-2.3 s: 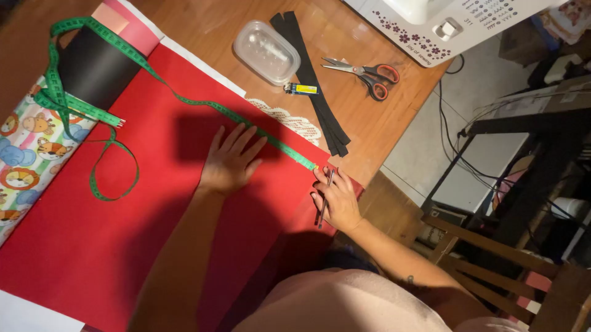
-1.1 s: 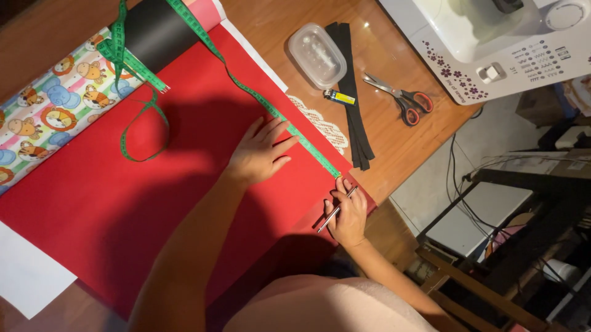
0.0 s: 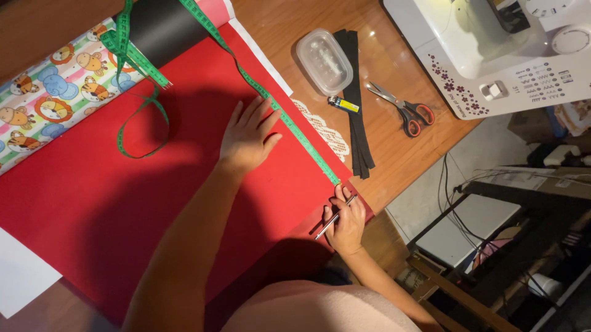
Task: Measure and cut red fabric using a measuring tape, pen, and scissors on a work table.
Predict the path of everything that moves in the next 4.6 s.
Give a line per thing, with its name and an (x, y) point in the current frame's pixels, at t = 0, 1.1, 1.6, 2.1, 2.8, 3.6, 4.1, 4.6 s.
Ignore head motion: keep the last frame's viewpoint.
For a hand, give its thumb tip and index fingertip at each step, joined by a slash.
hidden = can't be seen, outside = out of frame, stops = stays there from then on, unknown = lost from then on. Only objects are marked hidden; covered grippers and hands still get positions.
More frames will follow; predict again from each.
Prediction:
green measuring tape: (244, 74) (236, 62) (239, 64) (238, 64) (214, 104) (206, 119) (204, 119) (201, 118)
dark pen: (334, 218) (303, 119) (301, 120) (310, 121) (290, 240) (304, 251) (305, 255) (307, 257)
left hand: (280, 135)/(278, 110) (277, 132)/(277, 111) (276, 132)/(276, 111) (276, 131)/(277, 110) (241, 168)/(243, 145) (235, 171)/(241, 153) (234, 170)/(239, 152) (232, 170)/(237, 150)
right hand: (326, 206)/(332, 202) (286, 108)/(287, 105) (284, 107)/(285, 105) (289, 104)/(289, 100) (277, 232)/(275, 220) (292, 243)/(292, 233) (293, 244)/(292, 235) (295, 244)/(297, 236)

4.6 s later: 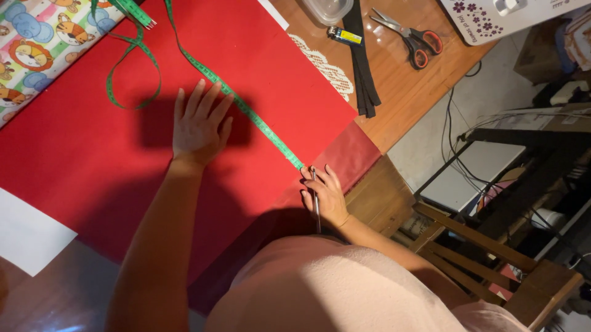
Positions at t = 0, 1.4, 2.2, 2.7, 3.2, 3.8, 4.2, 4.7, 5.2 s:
green measuring tape: (191, 60) (194, 64) (188, 62) (182, 55) (182, 55) (183, 55) (189, 56) (165, 95) (147, 117)
dark pen: (316, 201) (311, 202) (300, 135) (259, 101) (254, 101) (253, 104) (291, 158) (270, 215) (268, 241)
left hand: (231, 117)/(234, 94) (229, 118)/(232, 95) (229, 118)/(229, 97) (227, 117)/(227, 96) (226, 116)/(225, 96) (226, 116)/(225, 96) (231, 116)/(229, 95) (201, 147)/(199, 124) (183, 164)/(184, 142)
right hand: (303, 190)/(305, 182) (302, 193)/(307, 182) (280, 124)/(274, 112) (236, 93)/(235, 88) (232, 90)/(232, 86) (230, 93)/(230, 88) (276, 146)/(271, 139) (255, 214)/(254, 200) (254, 234)/(255, 224)

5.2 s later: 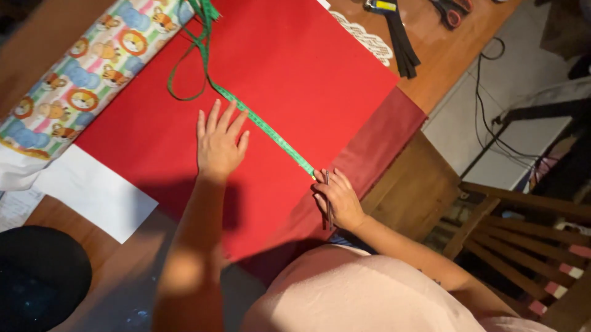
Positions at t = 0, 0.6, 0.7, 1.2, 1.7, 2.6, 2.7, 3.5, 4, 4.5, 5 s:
dark pen: (328, 200) (332, 204) (333, 205) (333, 204) (342, 193) (300, 168) (301, 167) (306, 156) (306, 155) (299, 136) (265, 120)
left hand: (247, 132)/(247, 111) (245, 133)/(247, 114) (244, 133)/(246, 114) (244, 132)/(246, 113) (244, 133)/(245, 115) (264, 137)/(242, 113) (266, 139)/(242, 114) (267, 144)/(241, 115) stops
right hand: (314, 195)/(314, 186) (318, 194)/(318, 188) (319, 195)/(318, 188) (320, 195)/(319, 190) (332, 187)/(325, 169) (283, 157)/(281, 153) (283, 158)/(281, 154) (286, 146)/(288, 146) (288, 144)/(290, 145) (282, 127)/(283, 124) (249, 113)/(250, 111)

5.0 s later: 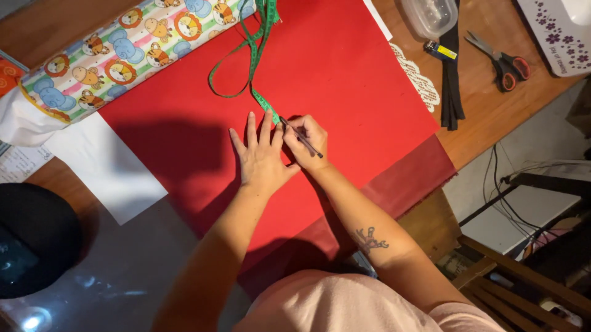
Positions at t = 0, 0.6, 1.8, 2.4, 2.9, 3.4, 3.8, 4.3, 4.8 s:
green measuring tape: (257, 96) (257, 96) (198, 135) (200, 144) (201, 148) (202, 151) (200, 153) (198, 152) (193, 147)
dark pen: (302, 137) (300, 137) (292, 254) (298, 270) (291, 270) (293, 274) (293, 275) (297, 277) (279, 222)
left hand: (298, 165)/(280, 125) (296, 165)/(279, 125) (243, 189)/(218, 157) (242, 193)/(217, 161) (244, 193)/(214, 159) (245, 198)/(215, 162) (246, 200)/(210, 162) (254, 212)/(222, 160) (246, 217)/(225, 163)
right hand: (288, 126)/(290, 125) (286, 125)/(287, 124) (278, 248)/(273, 238) (286, 265)/(281, 254) (278, 265)/(280, 254) (282, 266)/(283, 257) (284, 265)/(284, 261) (289, 275)/(289, 254) (261, 211)/(264, 209)

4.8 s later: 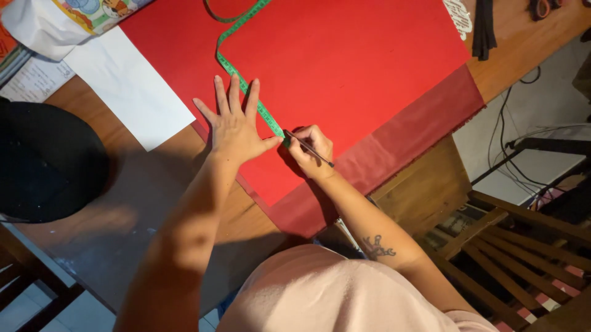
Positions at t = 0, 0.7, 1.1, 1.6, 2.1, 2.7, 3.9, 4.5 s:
green measuring tape: (223, 60) (222, 58) (222, 57) (221, 55) (220, 55) (220, 56) (206, 72) (194, 86)
dark pen: (309, 148) (306, 148) (296, 125) (268, 100) (269, 101) (267, 105) (292, 200) (302, 208)
left hand: (276, 142)/(255, 81) (276, 140)/(252, 78) (274, 139)/(239, 76) (276, 138)/(232, 75) (276, 139)/(231, 77) (275, 140)/(231, 78) (250, 133)/(216, 87) (233, 139)/(205, 99)
right hand: (290, 136)/(293, 135) (290, 134)/(295, 134) (280, 114)/(282, 111) (253, 90)/(255, 85) (254, 89)/(257, 88) (249, 91)/(253, 90) (277, 195)/(274, 186) (292, 199)/(284, 186)

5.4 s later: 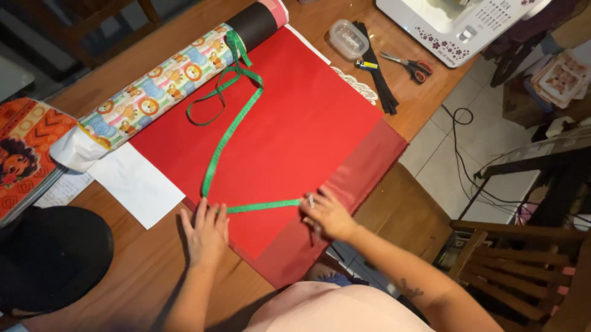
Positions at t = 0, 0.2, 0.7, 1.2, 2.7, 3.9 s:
green measuring tape: (222, 148) (249, 146) (256, 135) (264, 125) (254, 157) (251, 167)
dark pen: (313, 210) (340, 177) (367, 140) (379, 124) stops
left hand: (227, 219)/(225, 207) (251, 216)/(253, 211) (300, 210)/(302, 193) (302, 198)/(308, 189) (279, 213)/(279, 209) (270, 227)/(271, 222)
right hand: (303, 218)/(300, 201) (331, 181)/(328, 165) (359, 140)/(359, 132) (371, 123)/(372, 117) stops

